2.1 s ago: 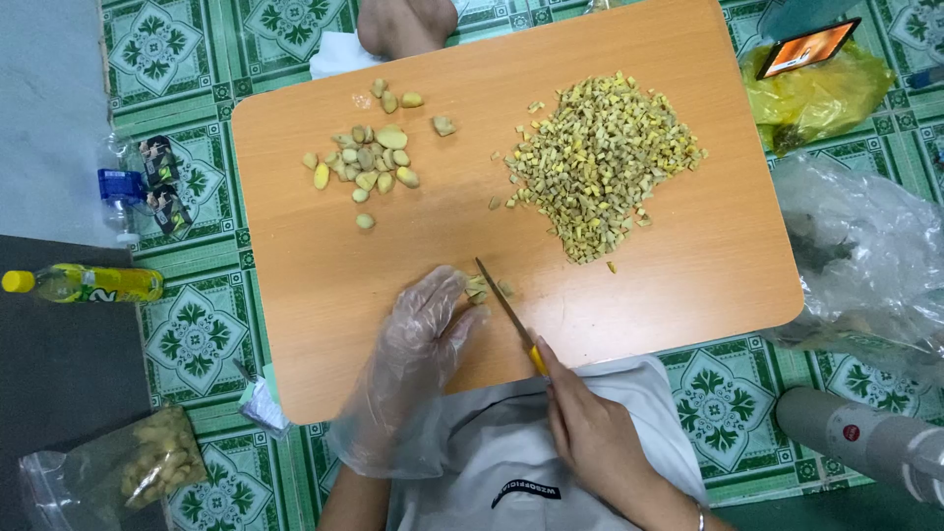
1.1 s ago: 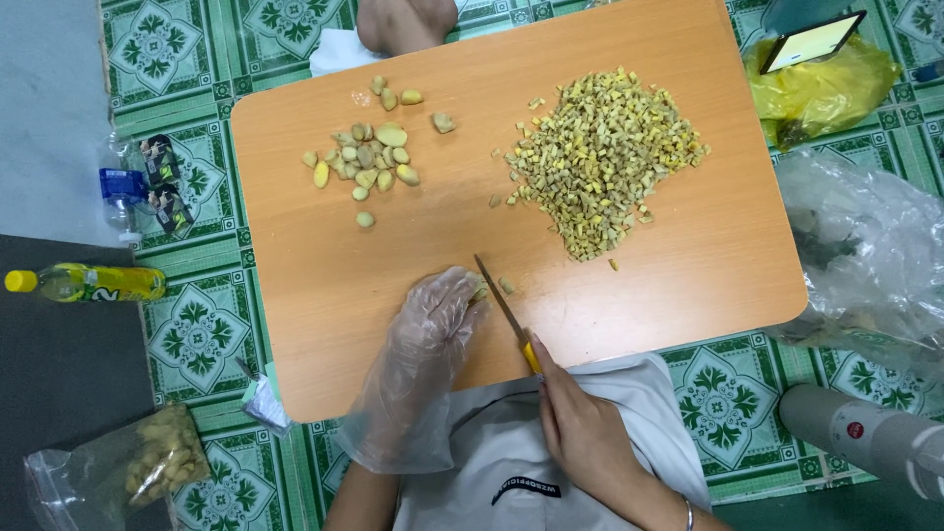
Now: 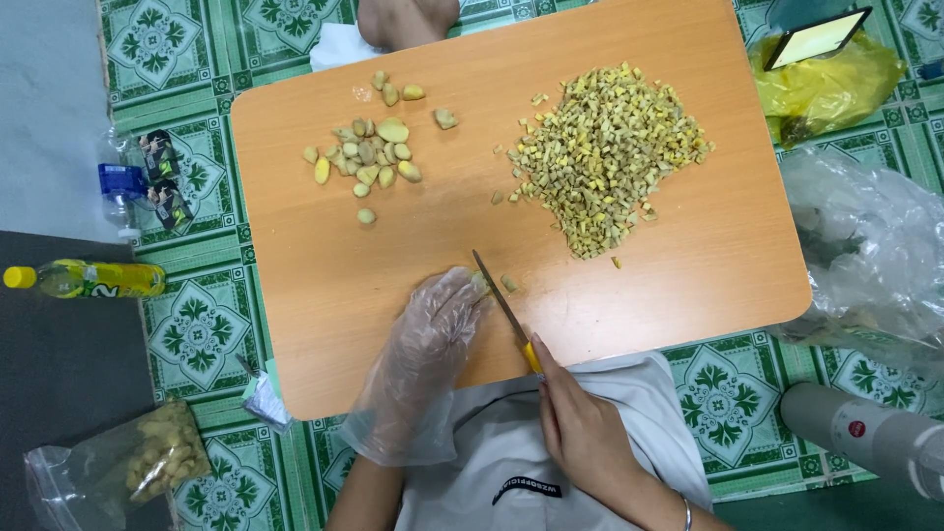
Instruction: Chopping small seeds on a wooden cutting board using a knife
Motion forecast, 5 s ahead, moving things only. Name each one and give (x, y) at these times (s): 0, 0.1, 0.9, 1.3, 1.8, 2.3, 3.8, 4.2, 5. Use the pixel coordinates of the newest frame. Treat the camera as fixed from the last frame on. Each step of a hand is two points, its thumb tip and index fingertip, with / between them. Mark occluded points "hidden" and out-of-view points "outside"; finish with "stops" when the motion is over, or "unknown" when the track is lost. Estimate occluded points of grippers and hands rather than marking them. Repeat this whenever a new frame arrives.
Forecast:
yellow-handled knife: (512, 317) (511, 318) (507, 313) (506, 316) (508, 299) (501, 303) (499, 302) stops
right hand: (543, 397)/(542, 340) (542, 396)/(541, 340) (545, 389)/(533, 329) (547, 395)/(533, 334) (533, 366)/(538, 313) (530, 372)/(531, 320) (527, 369)/(530, 319) (527, 373)/(525, 323) (525, 363)/(513, 308)

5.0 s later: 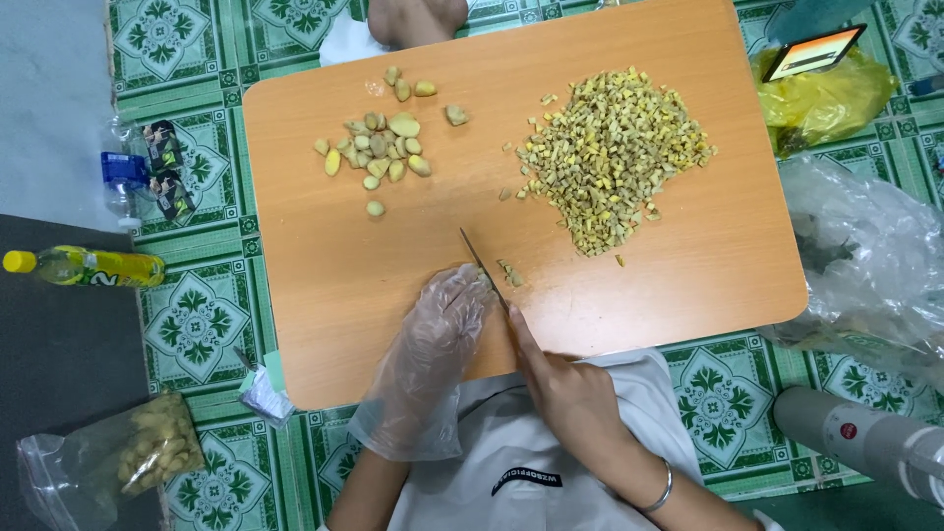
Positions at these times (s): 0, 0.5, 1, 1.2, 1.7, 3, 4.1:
left hand: (484, 315)/(490, 284) (490, 321)/(494, 293) (484, 316)/(489, 292) (484, 312)/(487, 288) (468, 303)/(459, 274) (455, 302)/(482, 248) (448, 305)/(478, 247)

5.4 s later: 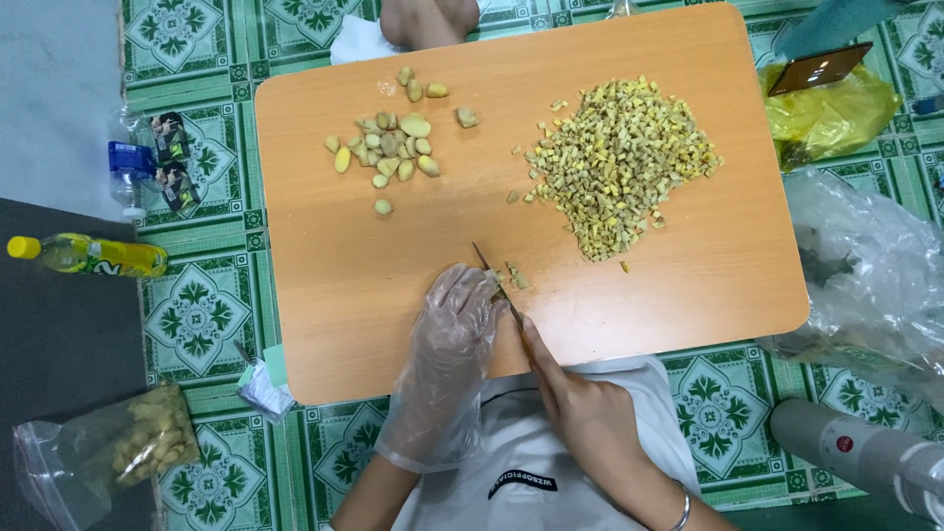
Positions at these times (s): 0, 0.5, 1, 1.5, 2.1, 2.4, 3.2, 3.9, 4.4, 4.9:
yellow-handled knife: (513, 307) (526, 319) (520, 315) (528, 320) (520, 308) (518, 310) (515, 313) (520, 312) (517, 324) (576, 298)
small bunch of sliced seed pieces: (499, 283) (509, 284) (505, 279) (507, 281) (518, 271) stops
left hand: (502, 309)/(498, 282) (503, 314)/(508, 297) (497, 313)/(503, 287) (495, 321)/(509, 299) (481, 300)/(474, 270) (475, 300)/(486, 261) (474, 307)/(493, 255) (471, 309)/(497, 254) (460, 288)/(471, 246) (525, 301)/(526, 274)
right hand: (543, 371)/(533, 318) (559, 389)/(554, 330) (554, 386)/(546, 325) (561, 382)/(559, 328) (552, 375)/(552, 323) (551, 379)/(547, 324) (549, 383)/(541, 327) (553, 386)/(541, 321) (537, 380)/(529, 323) (599, 357)/(601, 301)

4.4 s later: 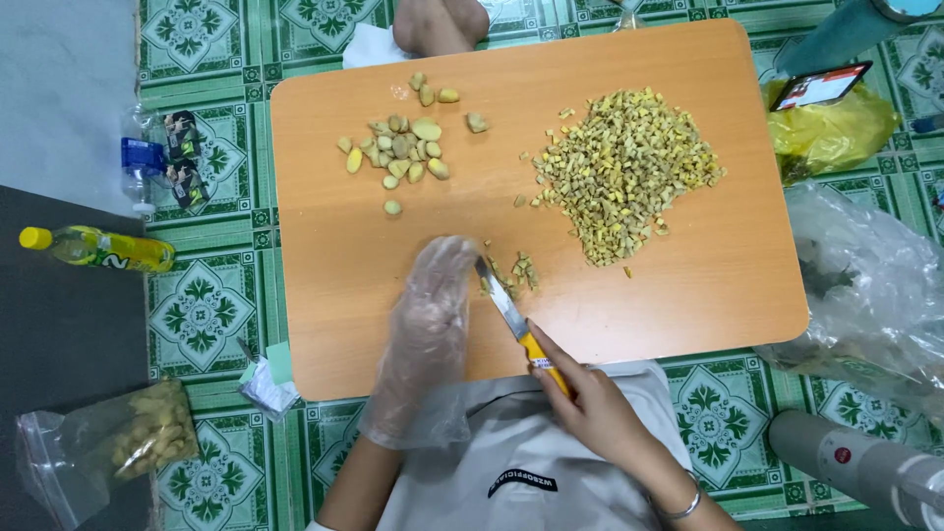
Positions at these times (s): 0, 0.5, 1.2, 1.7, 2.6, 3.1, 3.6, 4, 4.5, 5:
yellow-handled knife: (518, 324) (576, 299) (585, 297) (583, 294) (534, 347) (555, 309) (525, 326) (537, 318) (573, 299) (559, 313)
small bunch of sliced seed pieces: (518, 273) (525, 270) (533, 268) (531, 272) (527, 278) (538, 267) (541, 260) stops
left hand: (463, 288)/(474, 246) (527, 300)/(528, 274) (543, 292)/(533, 268) (558, 288)/(551, 279) unknown
right hand: (538, 379)/(530, 324) (599, 357)/(601, 302) (605, 353)/(610, 299) (602, 353)/(610, 299) (575, 390)/(560, 341) (580, 360)/(584, 312) (567, 381)/(559, 329) (571, 377)/(570, 326) (607, 359)/(607, 307) (592, 373)/(594, 325)

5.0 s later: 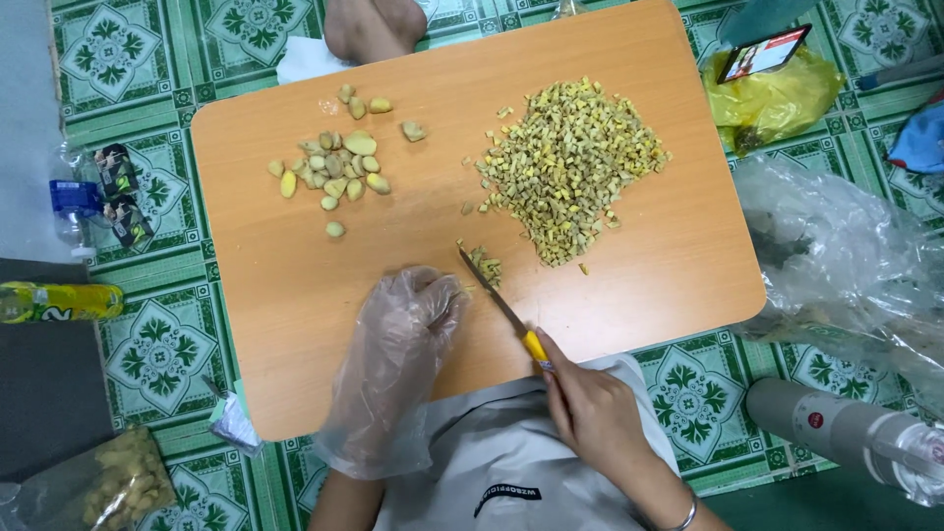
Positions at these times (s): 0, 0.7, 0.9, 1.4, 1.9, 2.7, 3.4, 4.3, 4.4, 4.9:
yellow-handled knife: (513, 317) (495, 322) (494, 319) (481, 327) stops
left hand: (460, 310)/(459, 289) (462, 312)/(462, 288) (459, 314)/(462, 288) (434, 318)/(431, 297) (435, 318)/(433, 294) (425, 323)/(426, 291) (420, 329)/(432, 274) (427, 320)/(432, 298) (424, 324)/(429, 295) (404, 314)/(403, 274)
right hand: (551, 374)/(548, 326) (533, 389)/(526, 332) (530, 379)/(529, 327) (523, 392)/(517, 334) (526, 393)/(513, 333) (526, 389)/(518, 333) (524, 396)/(501, 336) (510, 387)/(504, 336) (519, 389)/(512, 338) (530, 379)/(503, 324)

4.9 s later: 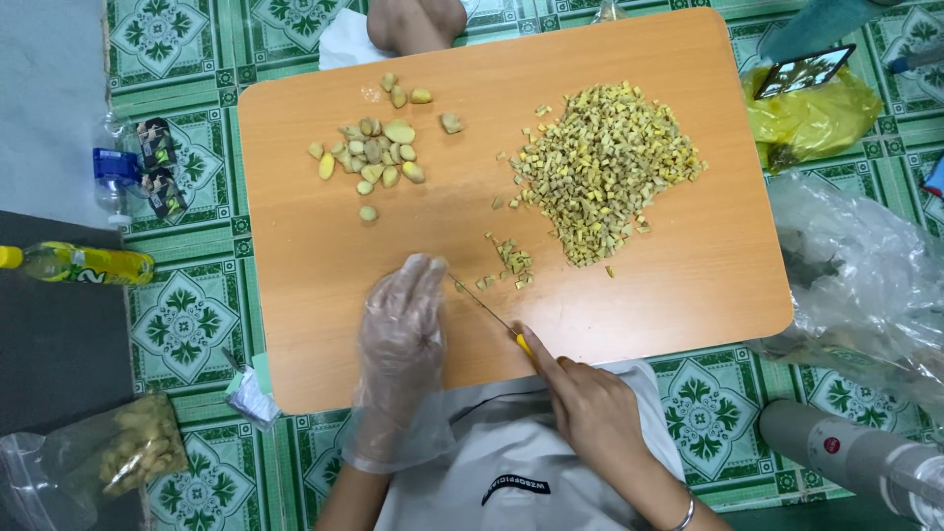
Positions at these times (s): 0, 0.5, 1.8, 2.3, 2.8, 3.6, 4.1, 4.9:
yellow-handled knife: (503, 322) (501, 321) (567, 314) (591, 298) (588, 293) (590, 303) (582, 285) (574, 306)
left hand: (436, 304)/(440, 264) (442, 312)/(454, 271) (486, 298)/(491, 266) (486, 306)/(489, 264) (498, 322)/(513, 263) (500, 303)/(508, 255) (469, 291)/(473, 248) (477, 301)/(495, 254)
right hand: (554, 379)/(532, 322) (550, 378)/(531, 323) (626, 376)/(600, 316) (650, 339)/(622, 294) (656, 333)/(618, 288) (648, 333)/(621, 307) (643, 337)/(619, 290) (639, 353)/(605, 301)

